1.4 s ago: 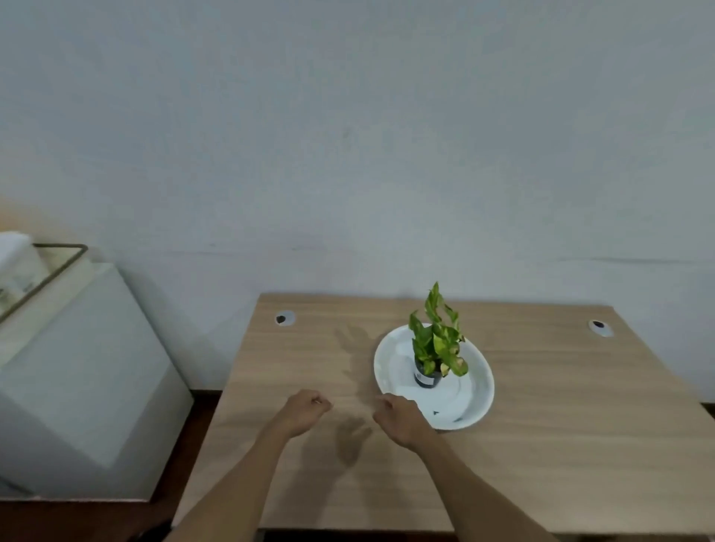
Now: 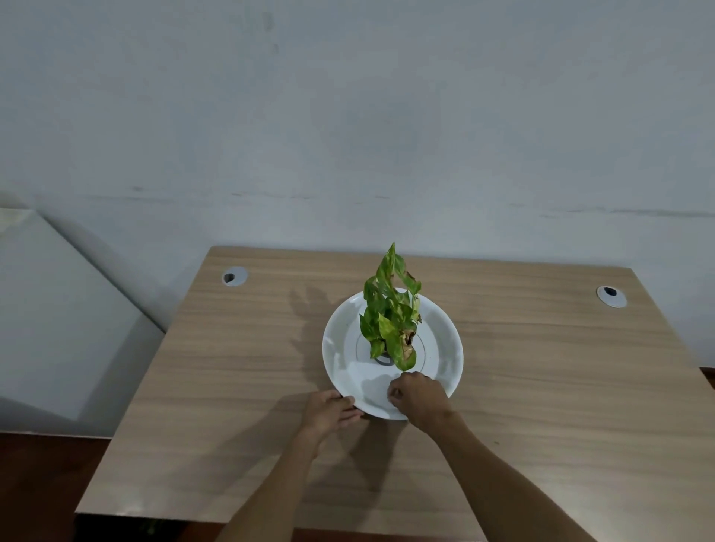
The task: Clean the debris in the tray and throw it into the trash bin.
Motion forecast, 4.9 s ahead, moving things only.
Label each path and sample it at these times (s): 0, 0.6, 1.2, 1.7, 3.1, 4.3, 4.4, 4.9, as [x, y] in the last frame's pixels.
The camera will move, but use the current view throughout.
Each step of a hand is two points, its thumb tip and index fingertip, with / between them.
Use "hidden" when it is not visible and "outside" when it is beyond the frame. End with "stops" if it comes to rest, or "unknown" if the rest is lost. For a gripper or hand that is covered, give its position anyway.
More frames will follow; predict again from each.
small bits of leaf debris: hidden [410, 392] [393, 400] [390, 391] [377, 391] outside [4, 469] [24, 481]
left hand: [354, 400]/[356, 397] [348, 396]/[349, 395] [333, 387]/[332, 382] [333, 386]/[334, 382] [327, 384]/[330, 385] [82, 485]/[91, 473] [70, 500]/[89, 487] [48, 479]/[55, 465]
right hand: [395, 392]/[392, 395] [419, 389]/[412, 394] [398, 400]/[394, 404] [399, 398]/[392, 395] [381, 391]/[384, 399] [17, 464]/[27, 460] [27, 464]/[38, 462] [45, 473]/[50, 469]

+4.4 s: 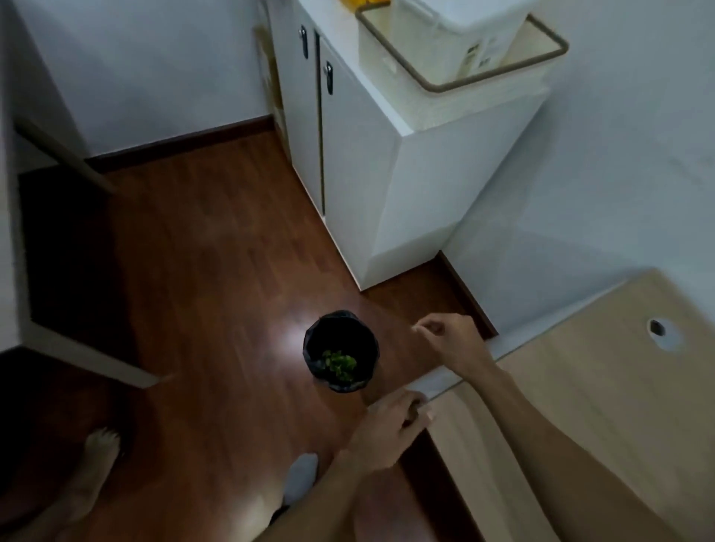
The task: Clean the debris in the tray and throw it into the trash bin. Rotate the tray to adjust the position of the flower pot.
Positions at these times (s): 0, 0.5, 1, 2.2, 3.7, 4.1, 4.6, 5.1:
small bits of leaf debris: [414, 327] [410, 346] [408, 341] hidden hidden hidden hidden hidden
left hand: [433, 410]/[428, 394] [408, 350]/[412, 338] [405, 345]/[407, 342] [343, 344]/[342, 340] outside outside outside outside
right hand: [413, 329]/[414, 331] [414, 346]/[412, 343] [413, 345]/[405, 337] [433, 336]/[444, 364] outside outside outside outside

